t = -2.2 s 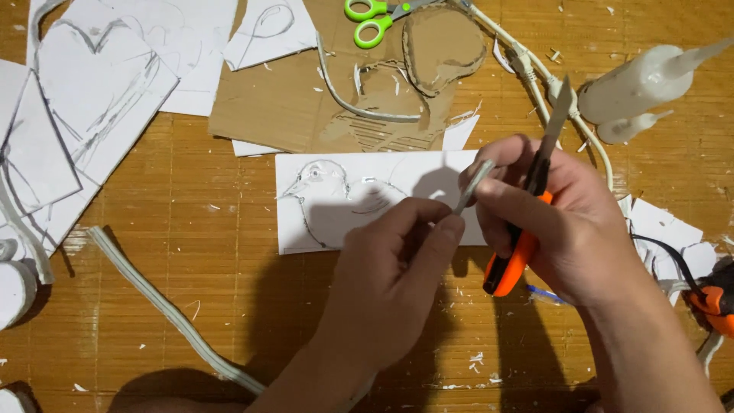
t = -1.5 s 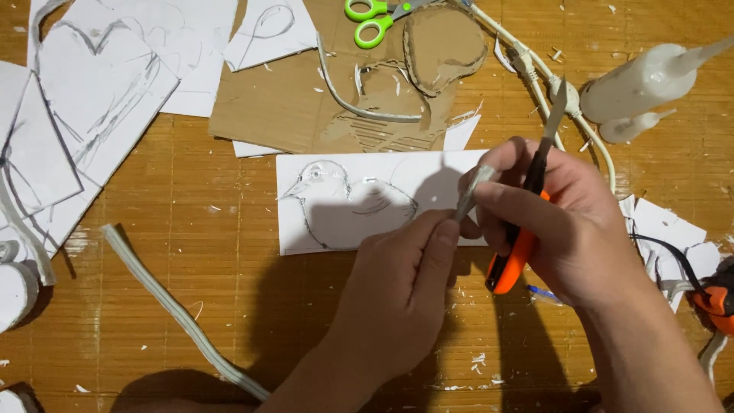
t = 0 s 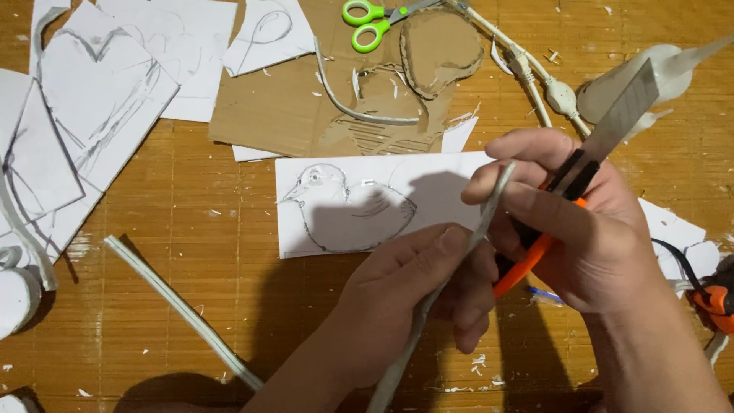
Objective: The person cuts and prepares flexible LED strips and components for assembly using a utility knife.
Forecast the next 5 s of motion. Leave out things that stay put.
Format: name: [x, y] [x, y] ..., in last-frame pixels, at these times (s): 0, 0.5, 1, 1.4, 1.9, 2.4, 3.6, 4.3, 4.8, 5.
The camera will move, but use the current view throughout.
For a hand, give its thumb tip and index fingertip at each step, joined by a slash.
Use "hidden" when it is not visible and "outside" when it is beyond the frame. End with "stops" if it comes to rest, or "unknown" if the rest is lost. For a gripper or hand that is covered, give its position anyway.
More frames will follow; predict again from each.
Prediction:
long flexible LED strip: [390, 381] [391, 383] [373, 404] [366, 380] [386, 397] [396, 402] [414, 388] [411, 394] [402, 393] [402, 393]
orange and black utility knife: [570, 186] [539, 211] [499, 224] [503, 218] [496, 223] [441, 203] [435, 204] [431, 199] [430, 196] [434, 191]
left hand: [451, 229]/[488, 273] [419, 207]/[451, 234] [415, 209]/[439, 233] [421, 214]/[450, 190] [437, 229]/[466, 223] [430, 225]/[459, 171] [430, 223]/[463, 178] [429, 223]/[454, 171] [423, 218]/[450, 167] [433, 220]/[459, 168]
right hand: [520, 195]/[505, 153] [562, 157]/[538, 194] [447, 227]/[449, 253] [452, 220]/[436, 217] [449, 229]/[423, 209] [452, 229]/[427, 230] [449, 231]/[427, 243] [451, 230]/[428, 230] [446, 222]/[424, 208] [452, 221]/[422, 224]

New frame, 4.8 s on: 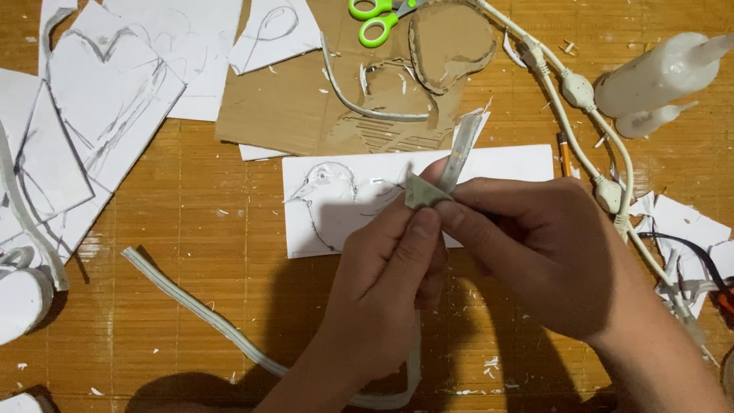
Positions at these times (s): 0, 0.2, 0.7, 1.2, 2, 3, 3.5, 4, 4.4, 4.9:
long flexible LED strip: [405, 398] [405, 398] [404, 402] [406, 403] [420, 399] [419, 391] stops
left hand: [427, 218]/[454, 165] [436, 220]/[463, 165] [431, 216]/[459, 165] [431, 215]/[467, 203] [434, 216]/[468, 187] [437, 224]/[471, 195] [435, 223]/[464, 178] [436, 220]/[472, 201] [430, 210]/[466, 226] [440, 223]/[477, 193]
right hand: [451, 221]/[427, 207] [457, 220]/[425, 224] [458, 213]/[456, 261] [455, 220]/[451, 258] [453, 221]/[449, 259] [456, 228]/[429, 239] [456, 231]/[428, 244] [450, 227]/[424, 231] stops

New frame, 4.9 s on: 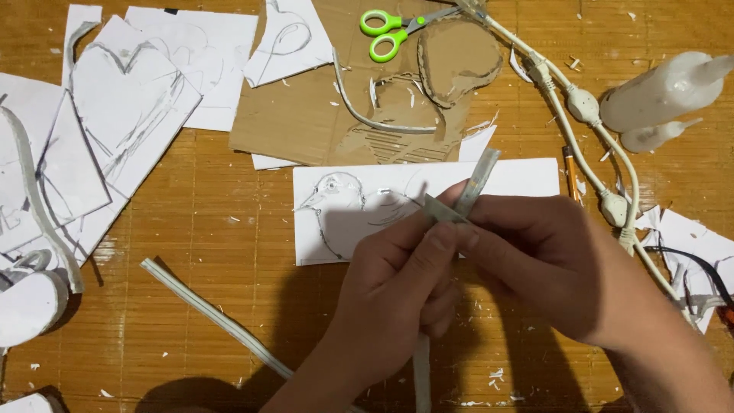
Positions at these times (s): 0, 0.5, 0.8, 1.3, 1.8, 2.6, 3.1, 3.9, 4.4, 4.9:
long flexible LED strip: [422, 396] [419, 395] [420, 395] [425, 395] [422, 395] [425, 394] [429, 394] [432, 396] [415, 398] [406, 391]
left hand: [445, 235]/[480, 206] [442, 233]/[476, 198] [443, 232]/[483, 216] [440, 229]/[473, 243] [440, 244]/[471, 220] [415, 224]/[473, 197] [420, 219]/[474, 191] [423, 218]/[473, 216] [428, 216]/[452, 256] [425, 212]/[466, 204]
right hand: [460, 240]/[432, 247] [460, 243]/[445, 268] [459, 242]/[433, 255] [462, 242]/[431, 247] [467, 243]/[448, 260] [468, 243]/[437, 248] [467, 240]/[455, 274] [469, 233]/[444, 252] [468, 229]/[447, 246] [469, 231]/[449, 246]

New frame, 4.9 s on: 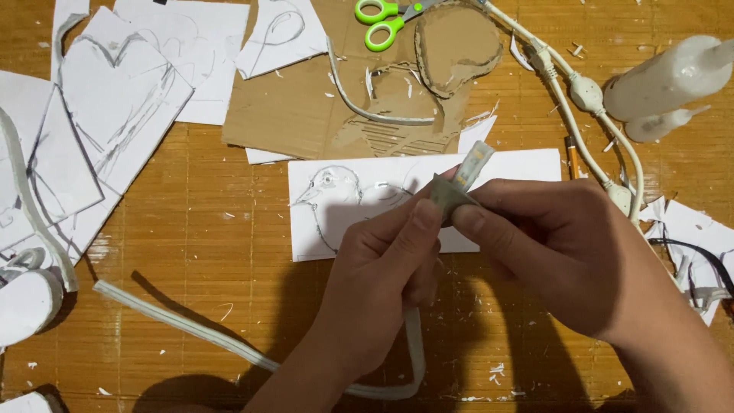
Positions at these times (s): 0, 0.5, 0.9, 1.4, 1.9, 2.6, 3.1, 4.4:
orange and black utility knife: [454, 196] [454, 194] [454, 193] [471, 199] [482, 228] [493, 217] [472, 239] [465, 243]
white foam board with bird drawing: [407, 193] [407, 193] [407, 193] [407, 193] [407, 193] [407, 193] [418, 212] [428, 203]
left hand: [423, 207]/[466, 197] [426, 207]/[468, 203] [428, 206]/[457, 249] [419, 200]/[454, 215] [400, 203]/[418, 168] [412, 223]/[388, 225] [361, 239]/[312, 186] [392, 265]/[331, 204]
right hand: [470, 226]/[449, 241] [469, 221]/[475, 262] [467, 221]/[451, 247] [461, 211]/[448, 225] [431, 239]/[424, 248] [461, 239]/[466, 229] [451, 258]/[455, 250] [447, 264]/[440, 231]

